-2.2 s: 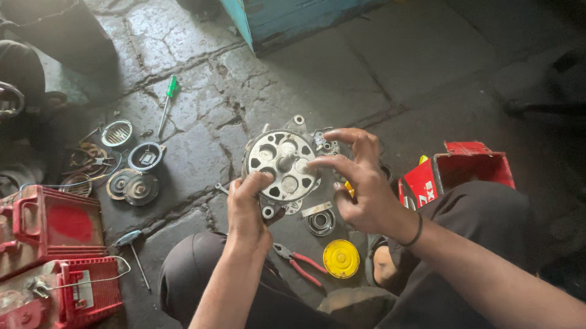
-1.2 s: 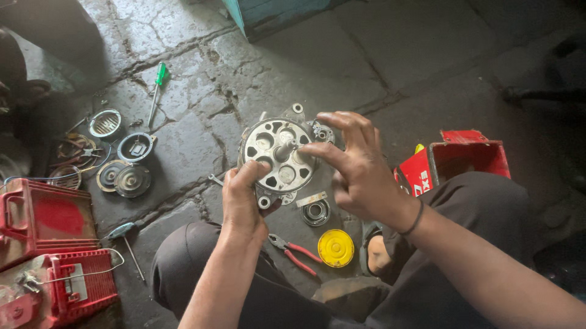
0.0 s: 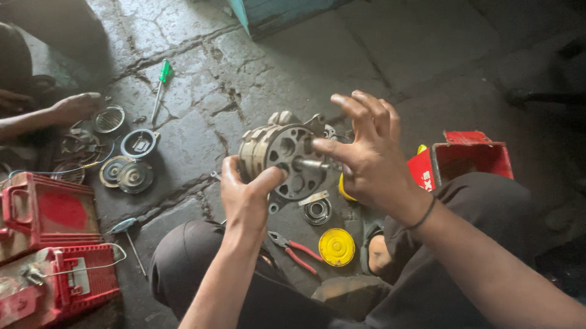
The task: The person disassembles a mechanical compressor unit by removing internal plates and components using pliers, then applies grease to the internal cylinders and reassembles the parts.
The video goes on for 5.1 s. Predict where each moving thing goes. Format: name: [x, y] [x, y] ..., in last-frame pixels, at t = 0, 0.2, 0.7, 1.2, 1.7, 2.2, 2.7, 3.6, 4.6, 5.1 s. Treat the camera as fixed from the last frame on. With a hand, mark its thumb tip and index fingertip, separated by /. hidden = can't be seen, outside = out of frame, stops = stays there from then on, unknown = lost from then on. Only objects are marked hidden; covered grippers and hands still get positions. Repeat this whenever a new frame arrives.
silver compressor body: [282, 160] [279, 159] [282, 160] [277, 159] [275, 160] [280, 160] [283, 167] [276, 166] [250, 159] [250, 182]
left hand: [277, 172]/[258, 154] [274, 170]/[256, 153] [278, 169]/[256, 151] [275, 169]/[253, 152] [276, 173]/[249, 153] [279, 171]/[252, 153] [286, 185]/[253, 164] [258, 172]/[255, 162] [240, 174]/[249, 169] [220, 177]/[239, 173]
right hand: [344, 165]/[312, 149] [347, 175]/[308, 151] [372, 151]/[342, 128] [345, 166]/[304, 150] [343, 165]/[317, 151] [334, 171]/[319, 155] [352, 153]/[341, 169] [330, 159]/[330, 183] [301, 246]/[313, 227] [298, 225]/[307, 213]

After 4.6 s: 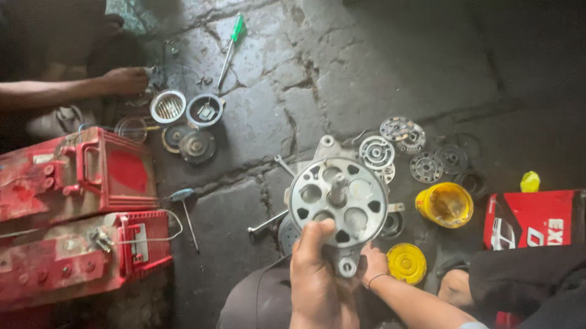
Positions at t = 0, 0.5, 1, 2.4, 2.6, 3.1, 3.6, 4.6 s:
silver compressor body: [337, 201] [329, 228] [310, 223] [373, 234] [355, 229] [317, 220] [323, 216] [350, 247]
red-handled pliers: outside outside outside outside outside [368, 288] outside hidden
long silver bolt: [268, 222] [268, 222] [266, 186] [351, 263] [351, 263] [351, 263] hidden hidden
left hand: [322, 224]/[332, 213] [290, 214]/[314, 207] [276, 220]/[302, 212] [352, 248]/[389, 241] [338, 247]/[378, 230] [290, 241]/[329, 212] [297, 234]/[335, 216] [335, 280]/[363, 258]
right hand: [349, 263]/[367, 243] [350, 237]/[361, 225] [338, 218]/[341, 213] [379, 240]/[378, 235] [354, 281]/[356, 274] [362, 292]/[362, 274] [351, 269]/[358, 254] outside

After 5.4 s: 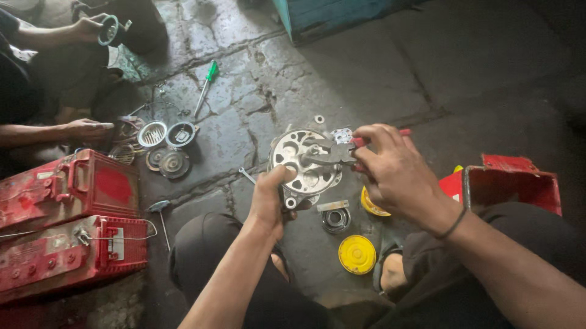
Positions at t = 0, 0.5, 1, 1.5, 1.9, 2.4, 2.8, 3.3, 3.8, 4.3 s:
silver compressor body: [304, 163] [304, 170] [309, 176] [313, 179] [324, 179] [332, 204] [318, 174] [302, 149] [301, 151] [307, 160]
red-handled pliers: [353, 151] [347, 156] [351, 157] [353, 162] [368, 172] [365, 179] [368, 172] [340, 184] [349, 185] [351, 189]
left hand: [289, 170]/[304, 174] [291, 176]/[301, 179] [294, 181]/[301, 181] [296, 185]/[294, 181] [306, 183]/[307, 178] [313, 199]/[316, 189] [301, 179]/[302, 176] [301, 159]/[282, 162] [260, 158]/[275, 150] [261, 147]/[292, 138]
right hand: [359, 172]/[357, 157] [364, 173]/[361, 161] [372, 168]/[372, 160] [377, 164]/[377, 157] [398, 179]/[384, 154] [384, 159]/[385, 151] [386, 184]/[381, 153] [345, 188]/[348, 174] [350, 193]/[347, 172] [355, 197]/[354, 183]

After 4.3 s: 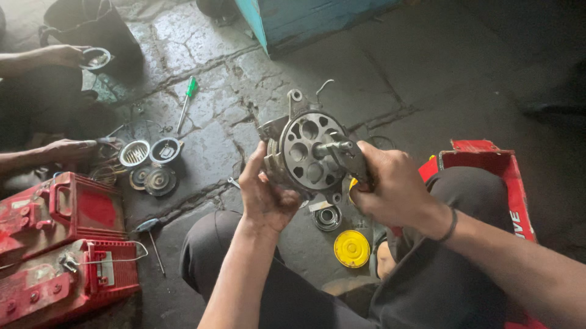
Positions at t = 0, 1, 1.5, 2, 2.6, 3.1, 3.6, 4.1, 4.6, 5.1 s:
silver compressor body: [305, 153] [285, 170] [296, 180] [301, 190] [310, 202] [307, 196] [308, 192] [304, 197] [306, 200] [294, 201]
red-handled pliers: [359, 169] [355, 180] [357, 184] [360, 188] [360, 195] [359, 192] [361, 190] [358, 200] [362, 196] [352, 188]
left hand: [259, 144]/[287, 134] [197, 175]/[250, 132] [254, 174]/[285, 147] [257, 182]/[288, 162] [273, 186]/[310, 175] [265, 188]/[296, 171] [273, 188]/[297, 170] [271, 194]/[297, 173] [272, 187]/[298, 177] [252, 197]/[281, 173]
right hand: [355, 183]/[352, 170] [346, 199]/[348, 186] [354, 203]/[335, 190] [359, 204]/[346, 194] [369, 210]/[353, 184] [367, 208]/[349, 186] [364, 210]/[349, 199] [355, 216]/[343, 210] [371, 217]/[348, 203] [354, 206]/[347, 186]

